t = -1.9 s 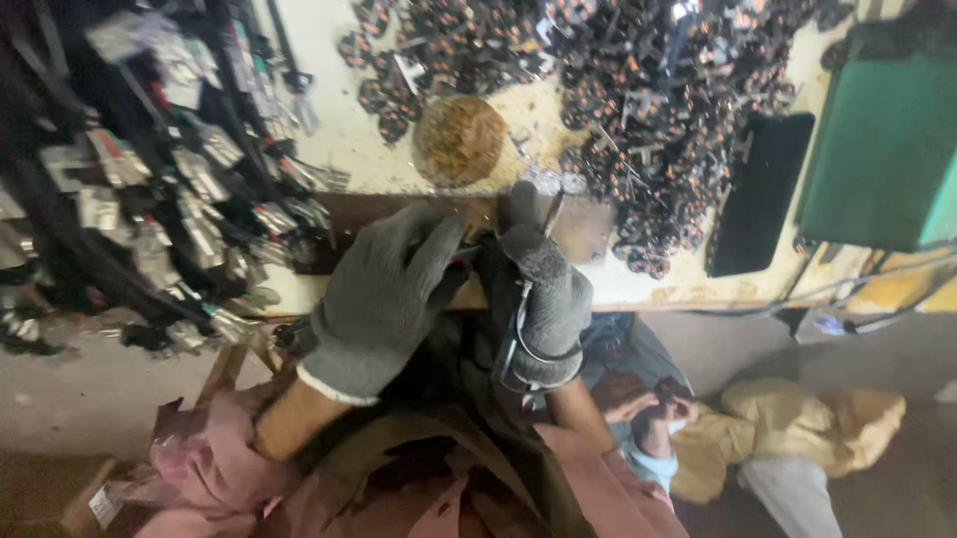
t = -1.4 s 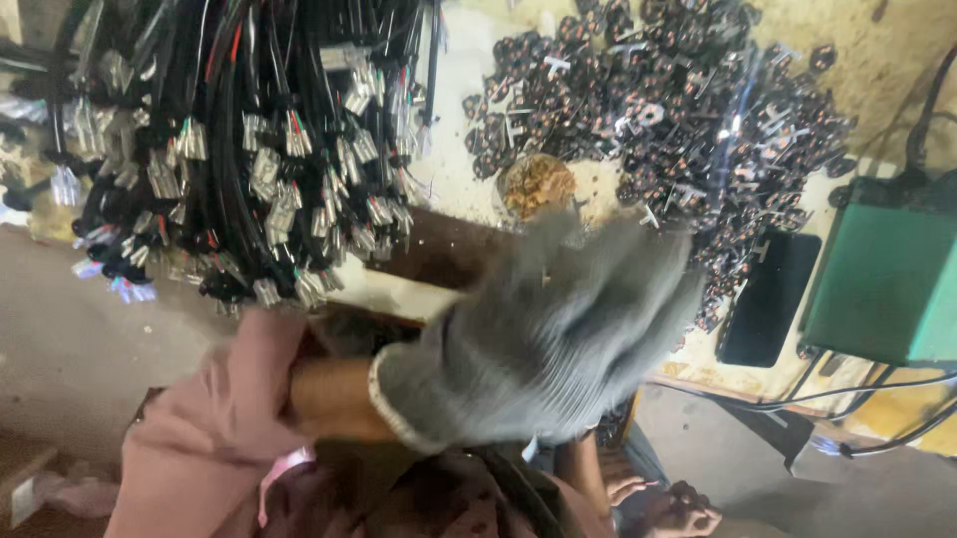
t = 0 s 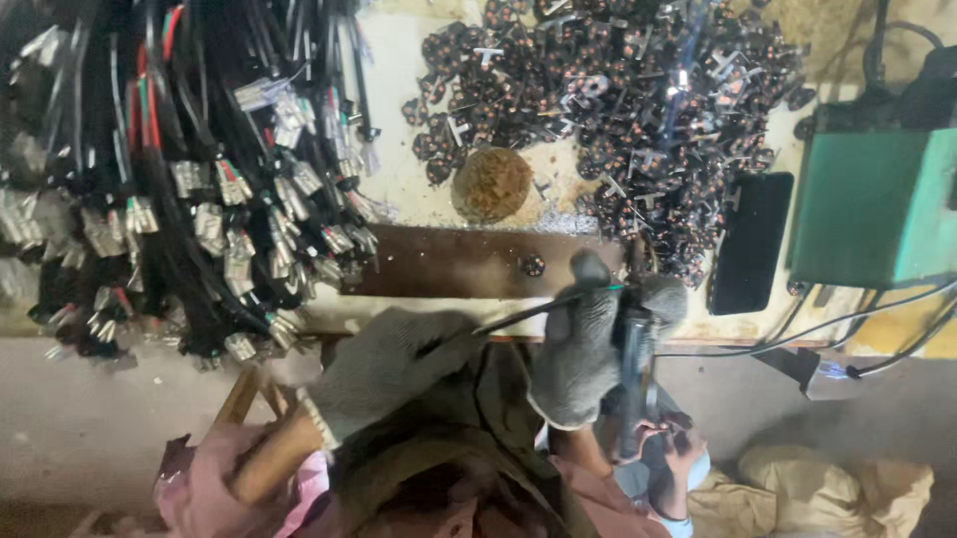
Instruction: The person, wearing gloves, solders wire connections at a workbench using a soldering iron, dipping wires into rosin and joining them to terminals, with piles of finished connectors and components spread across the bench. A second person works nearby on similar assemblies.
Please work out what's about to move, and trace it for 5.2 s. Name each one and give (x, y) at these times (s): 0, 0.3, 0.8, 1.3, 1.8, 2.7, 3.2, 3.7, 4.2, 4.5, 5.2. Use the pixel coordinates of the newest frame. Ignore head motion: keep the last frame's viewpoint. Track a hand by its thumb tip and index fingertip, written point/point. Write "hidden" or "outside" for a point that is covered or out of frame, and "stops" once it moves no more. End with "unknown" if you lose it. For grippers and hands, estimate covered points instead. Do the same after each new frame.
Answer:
soldering iron: (634, 351) (598, 358) (557, 342) (556, 350) (555, 354) (569, 367) (577, 351) (559, 328) (565, 331) (556, 330) (552, 368)
black cable with red and green wires: (456, 338) (463, 316) (460, 319) (462, 306) (472, 320) (485, 333) (489, 322) (468, 230) (466, 249) (478, 272) (476, 299)
small black terminal with metal T-tab: (532, 265) (532, 265) (532, 265) (532, 265) (532, 265) (532, 265) (532, 265) (529, 278) (526, 275) (518, 276) (504, 273)
left hand: (474, 332)/(480, 309) (477, 324)/(474, 315) (461, 327)/(460, 313) (453, 312)/(460, 300) (470, 333)/(471, 318) (479, 343)/(482, 336) (491, 345)/(488, 335) (492, 223)/(480, 219) (484, 249)/(469, 241) (485, 269)/(471, 261) (485, 303)/(484, 283)
right hand: (559, 288)/(584, 285) (563, 288)/(556, 296) (489, 322)/(496, 300) (494, 318)/(506, 306) (489, 348)/(513, 307) (517, 329)/(512, 310) (514, 334)/(533, 312) (511, 297)/(542, 273) (525, 294)/(540, 278) (513, 297)/(529, 279) (530, 346)/(536, 338)

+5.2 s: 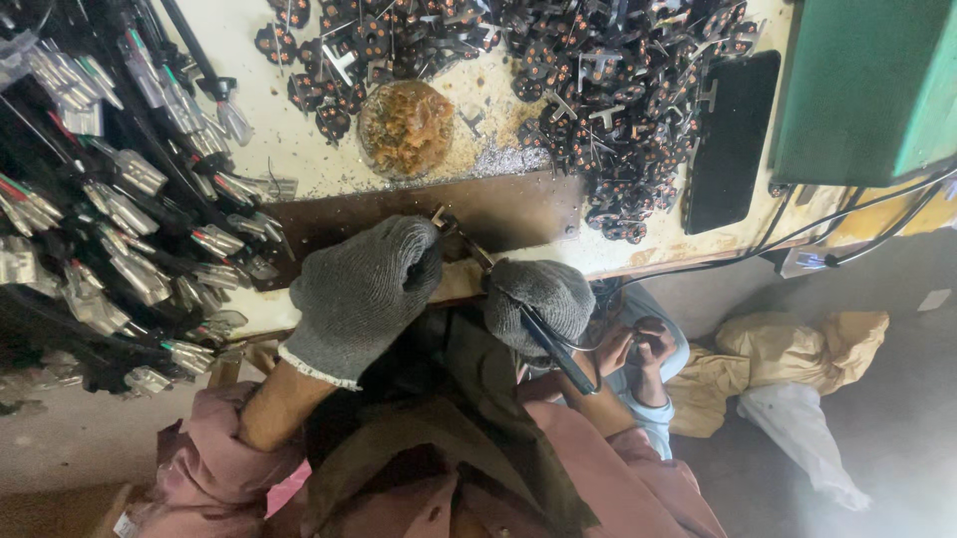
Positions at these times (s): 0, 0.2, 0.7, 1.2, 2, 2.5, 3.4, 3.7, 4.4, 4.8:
soldering iron: (520, 308) (511, 310) (515, 311) (501, 319) (510, 315) (601, 332) (519, 273) (470, 307) (520, 315) (523, 295)
black cable with red and green wires: (422, 254) (422, 255) hidden hidden hidden hidden hidden (425, 243) (439, 273) (416, 272)
small black terminal with metal T-tab: (446, 221) (446, 221) (446, 221) (446, 221) (446, 221) (428, 237) (436, 226) stops
left hand: (433, 256)/(427, 233) (436, 258)/(431, 234) (446, 262)/(436, 236) (450, 262)/(431, 244) (441, 263)/(432, 244) (426, 259)/(417, 249) (438, 263)/(410, 251) (434, 238)/(422, 240) (434, 248)/(423, 236) (422, 294)/(406, 247)
right hand: (494, 289)/(499, 279) (487, 287)/(492, 278) (485, 287)/(493, 278) (470, 296)/(477, 284) (483, 292)/(478, 281) (568, 307)/(583, 265) (460, 251)/(482, 208) (441, 296)/(430, 276) (453, 296)/(454, 277) (451, 282)/(459, 260)

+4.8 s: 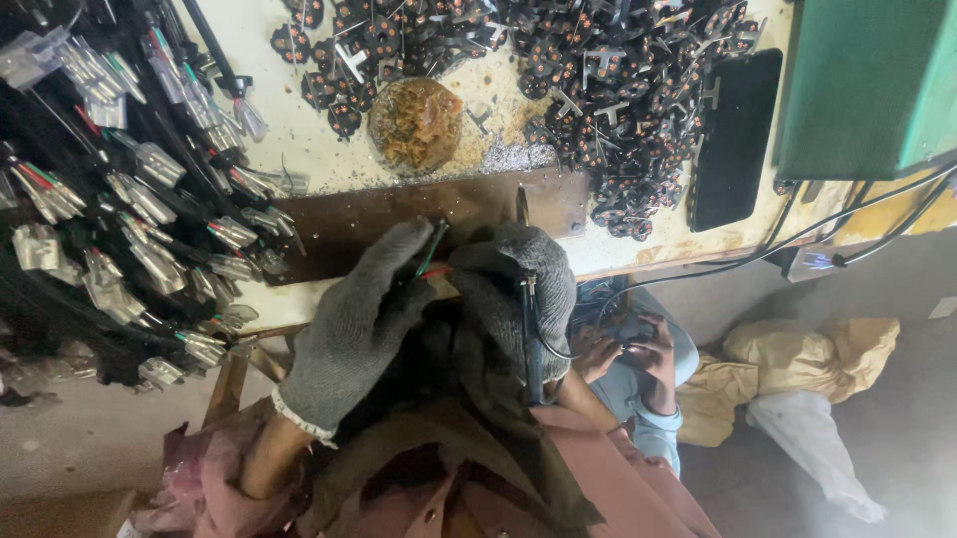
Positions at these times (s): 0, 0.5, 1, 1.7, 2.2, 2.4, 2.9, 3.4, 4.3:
soldering iron: (529, 293) (548, 283) (549, 278) (508, 284) (506, 277) (507, 275) (528, 306) (499, 321) (515, 312)
black cable with red and green wires: (423, 269) (446, 257) (365, 167) (435, 244) (436, 242) (436, 240) (436, 235) (439, 237) (444, 237)
small black terminal with metal T-tab: (441, 224) (437, 218) (332, 107) (451, 219) (454, 218) (451, 217) (448, 230) stops
left hand: (429, 290)/(414, 243) (444, 269)/(444, 259) (401, 172)/(383, 150) (431, 260)/(431, 233) (429, 247)/(424, 234) (430, 246)/(423, 235) (434, 249)/(423, 237) (444, 259)/(428, 247) (444, 265)/(430, 248)
right hand: (458, 280)/(466, 259) (471, 272)/(475, 259) (487, 247)/(502, 226) (475, 246)/(471, 222) (454, 261)/(464, 224) (457, 256)/(463, 220) (498, 287)/(492, 256) (476, 312)/(474, 297) (473, 292)/(482, 283)

